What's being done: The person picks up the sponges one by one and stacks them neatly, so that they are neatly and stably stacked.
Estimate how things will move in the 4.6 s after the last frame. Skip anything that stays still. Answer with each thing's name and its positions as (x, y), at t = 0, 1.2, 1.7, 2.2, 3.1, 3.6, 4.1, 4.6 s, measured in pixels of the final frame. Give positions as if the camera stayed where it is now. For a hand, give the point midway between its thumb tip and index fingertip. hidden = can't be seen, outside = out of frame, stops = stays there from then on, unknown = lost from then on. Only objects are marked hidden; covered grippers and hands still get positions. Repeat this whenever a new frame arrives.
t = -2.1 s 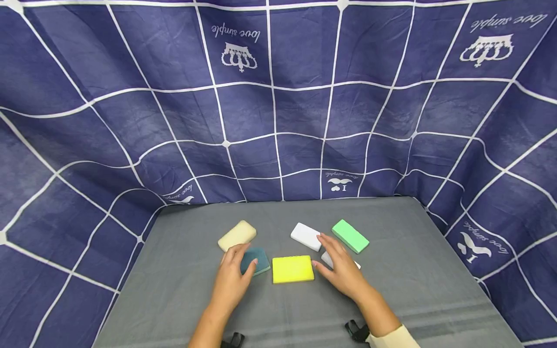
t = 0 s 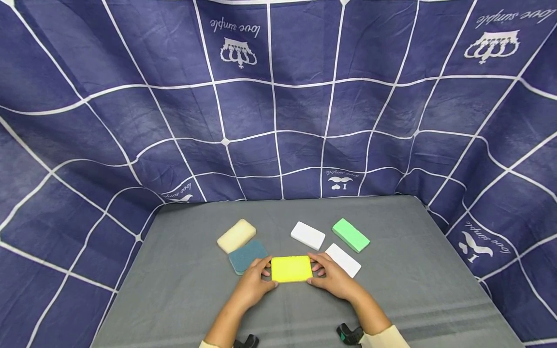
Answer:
white sponge: (342, 260) (342, 260) (339, 259) (341, 262) (341, 262) (340, 262) (338, 256) (325, 251)
right hand: (304, 271) (317, 262) (336, 260) (350, 262) (345, 269) (345, 270) (343, 262) (329, 257)

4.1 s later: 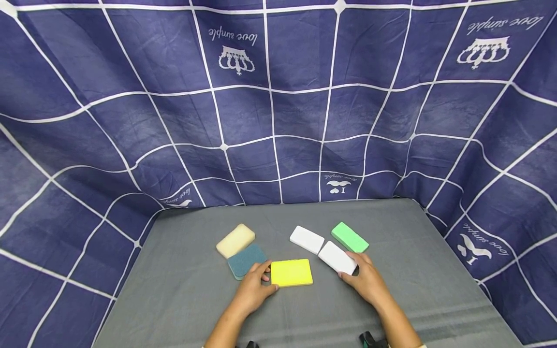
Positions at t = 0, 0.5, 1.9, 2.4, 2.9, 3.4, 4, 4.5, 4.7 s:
white sponge: (337, 259) (324, 255) (293, 264) stops
right hand: (343, 266) (328, 260) (300, 267) (299, 267) (299, 267) (299, 267) (302, 261) (321, 250) (331, 246)

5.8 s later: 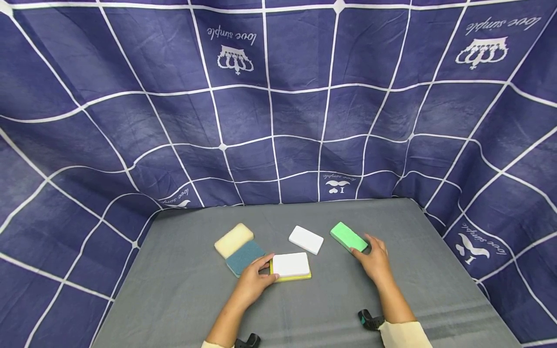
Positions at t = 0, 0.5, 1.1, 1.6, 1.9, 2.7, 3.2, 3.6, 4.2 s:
green sponge: (349, 239) (349, 238) (349, 238) (346, 237) (341, 237) (317, 245) (301, 253) (293, 260) (290, 263)
right hand: (360, 245) (360, 248) (360, 249) (357, 246) (352, 245) (329, 250) (313, 257) (305, 263) (301, 265)

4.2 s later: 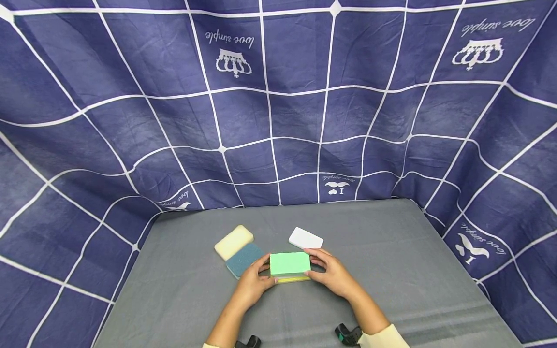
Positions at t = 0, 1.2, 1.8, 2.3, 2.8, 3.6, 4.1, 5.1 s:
right hand: (301, 266) (300, 266) (307, 256) (320, 245) (321, 246) (319, 247) (316, 250) (320, 248)

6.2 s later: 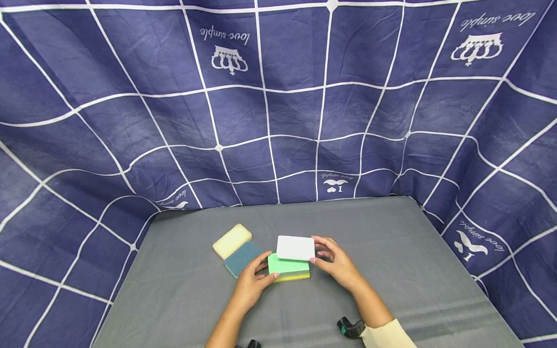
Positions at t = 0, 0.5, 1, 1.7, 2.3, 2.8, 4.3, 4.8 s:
white sponge: (296, 248) (287, 258) (288, 259) (287, 260) (288, 270) stops
left hand: (271, 266) (270, 265) (270, 265) (268, 266) (243, 255) (229, 258) (228, 270) (227, 268)
right hand: (309, 252) (300, 259) stops

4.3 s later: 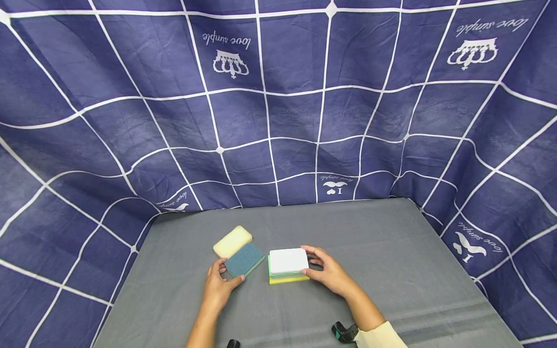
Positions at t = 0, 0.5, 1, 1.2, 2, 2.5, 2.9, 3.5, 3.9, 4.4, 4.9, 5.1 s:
teal blue sponge: (245, 261) (244, 260) (244, 251) (248, 248) (274, 252) (287, 254) stops
left hand: (228, 272) (227, 270) (228, 260) (230, 256) (257, 256) (271, 258) (270, 258) (270, 257) (270, 258) (270, 258) (255, 251) (243, 246)

